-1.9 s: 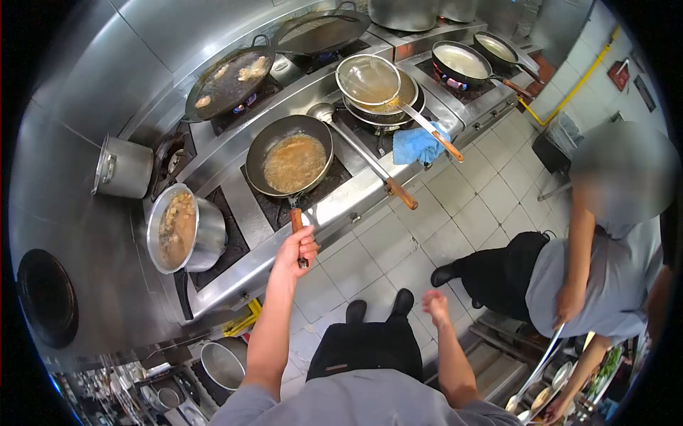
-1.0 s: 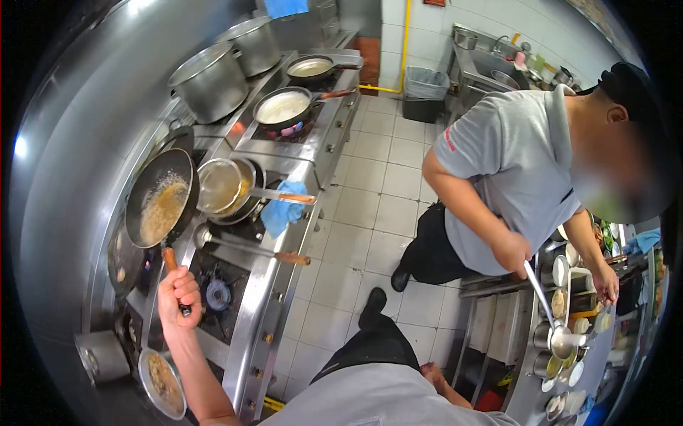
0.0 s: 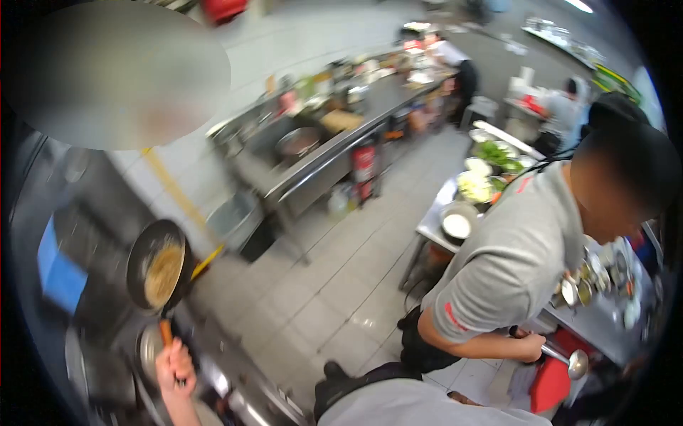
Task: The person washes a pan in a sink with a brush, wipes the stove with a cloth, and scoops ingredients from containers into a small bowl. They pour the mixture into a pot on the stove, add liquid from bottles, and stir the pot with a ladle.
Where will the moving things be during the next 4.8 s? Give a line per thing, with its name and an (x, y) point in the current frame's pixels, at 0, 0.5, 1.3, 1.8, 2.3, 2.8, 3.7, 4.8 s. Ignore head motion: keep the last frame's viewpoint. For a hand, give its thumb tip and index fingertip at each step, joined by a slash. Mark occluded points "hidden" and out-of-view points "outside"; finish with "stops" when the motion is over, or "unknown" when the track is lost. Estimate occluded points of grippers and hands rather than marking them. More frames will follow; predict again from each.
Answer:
black frying pan with wooden handle: (159, 267) (220, 157) (240, 135) (250, 135) (264, 136) (286, 134) (297, 131) (296, 141)
left hand: (172, 340)/(169, 351) (210, 189)/(202, 195) (244, 157)/(240, 157) (272, 142)/(268, 142) (280, 145)/(274, 143) (308, 136)/(306, 137) (268, 107)/(269, 109) (320, 146)/(319, 153)
right hand: (441, 385)/(440, 386) (394, 315)/(393, 317) (373, 166)/(374, 167) (325, 100)/(324, 101) (270, 111)/(268, 108) (268, 110)/(267, 112) (317, 107)/(313, 108) (346, 112)/(346, 112)

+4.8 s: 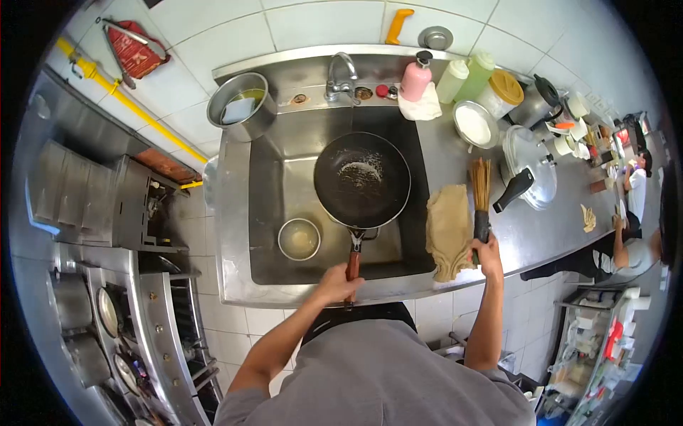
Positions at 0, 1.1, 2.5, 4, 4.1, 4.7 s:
black frying pan with wooden handle: (362, 181) (369, 164) (369, 161) (369, 163) (368, 163) (314, 162)
bamboo wok brush: (481, 204) (369, 158) (372, 190) (382, 200) (414, 189) (462, 156)
left hand: (363, 277)/(354, 277) (350, 236)/(350, 248) (345, 235)/(341, 245) (345, 236)/(342, 247) (348, 241)/(343, 248) (290, 270)/(281, 264)
right hand: (472, 239)/(475, 234) (388, 179)/(383, 156) (400, 202)/(385, 188) (416, 233)/(401, 202) (429, 234)/(427, 199) (438, 170)/(441, 156)

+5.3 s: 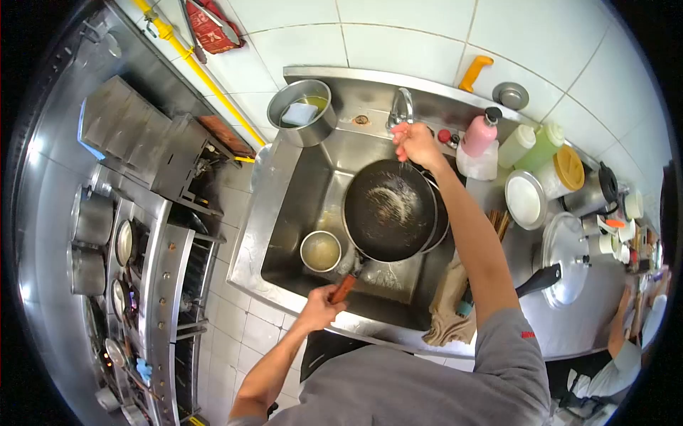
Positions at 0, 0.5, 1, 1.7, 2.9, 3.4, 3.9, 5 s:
black frying pan with wooden handle: (388, 211) (403, 220) (403, 220) (403, 220) hidden hidden hidden hidden
blue cloth: (144, 371) (144, 371) (144, 371) (144, 371) (144, 371) (144, 369) (125, 361) (103, 356)
steel ladle with wooden handle: hidden hidden hidden (140, 384) (140, 384) (136, 383) (129, 386) (131, 345)
left hand: (346, 301)/(341, 299) (404, 134)/(410, 134) (421, 120)/(415, 131) (269, 216)/(274, 222) (174, 398)/(175, 399) (154, 397)/(153, 401) (144, 397)/(148, 399) (153, 362)/(156, 362)
right hand: (397, 132)/(394, 133) (405, 122)/(400, 129) (397, 131)/(403, 131) (384, 148)/(395, 158) (157, 375)/(150, 371) (149, 366)/(143, 366) (123, 359)/(122, 355) (100, 352)/(100, 348)

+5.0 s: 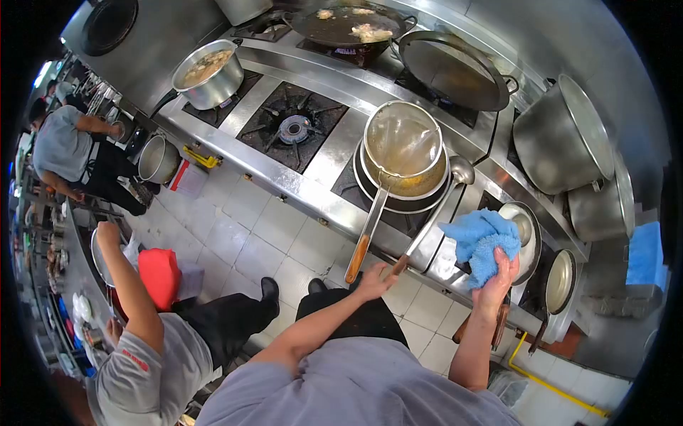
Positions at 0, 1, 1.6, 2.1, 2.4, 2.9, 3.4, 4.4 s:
blue cloth: (482, 243) (312, 185) (226, 146) (178, 115) (167, 93) (180, 87) (214, 131) (228, 124)
steel ladle with wooden handle: (432, 218) (408, 250) stops
left hand: (392, 272)/(386, 264) (241, 234)/(243, 236) (202, 211)/(205, 214) (152, 197)/(154, 199) (136, 192)/(137, 195) (129, 201)/(130, 202) (143, 178)/(143, 180) (192, 181)/(193, 183)
right hand: (501, 247)/(502, 230) (315, 199)/(311, 184) (221, 156)/(220, 143) (174, 124)/(174, 112) (167, 94)/(170, 84) (173, 96)/(179, 89) (210, 146)/(218, 136) (221, 131)/(226, 120)

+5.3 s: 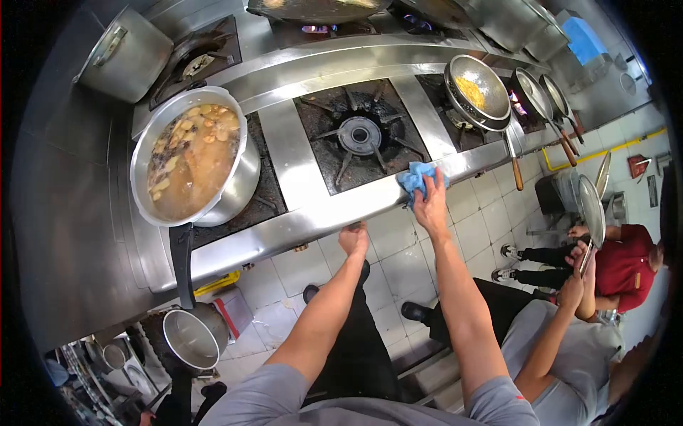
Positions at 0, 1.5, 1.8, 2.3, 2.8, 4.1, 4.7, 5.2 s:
blue cloth: (419, 181) (406, 40) (337, 46) (243, 48) (415, 33) (376, 69) (256, 96) (291, 185)
left hand: (364, 218)/(357, 219) (329, 332)/(327, 330) (337, 342)/(337, 343) (339, 361)/(339, 363) (330, 345)/(331, 346) (355, 349)/(356, 350) (358, 373)/(357, 367) (335, 390)/(338, 386)
right hand: (422, 188)/(427, 172) (416, 49)/(407, 37) (346, 56)/(334, 46) (254, 57)/(251, 51) (411, 39)/(412, 31) (360, 68)/(358, 69) (252, 95)/(246, 89) (296, 196)/(284, 187)

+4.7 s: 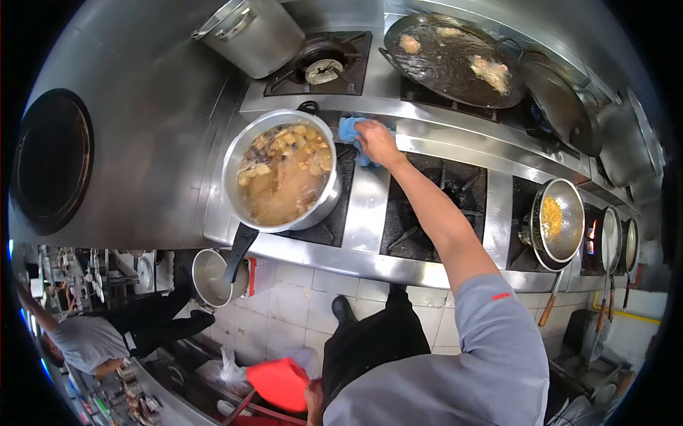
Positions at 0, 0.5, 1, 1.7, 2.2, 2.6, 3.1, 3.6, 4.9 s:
blue cloth: (361, 138) (353, 232) (235, 239) (488, 257) (503, 195) (495, 238) (496, 269) (509, 285) (541, 178)
steel colander of yellow bits stacked on a pan: (558, 223) (558, 223) (558, 223) (558, 223) (558, 223) (558, 223) (558, 223) (558, 223) (521, 252)
left hand: (318, 382)/(321, 378) (294, 381)/(298, 380) (297, 393)/(301, 389) (320, 369)/(325, 366) (344, 365)/(349, 362) (349, 374)/(355, 371) (343, 385)/(347, 382) (428, 329)/(431, 322) (486, 304)/(484, 303)
right hand: (358, 136)/(355, 127) (353, 243)/(347, 231) (237, 254)/(234, 241) (483, 255)/(494, 243) (502, 209)/(501, 196) (497, 242)/(496, 230) (490, 277)/(493, 262) (508, 297)/(509, 282) (552, 172)/(549, 162)

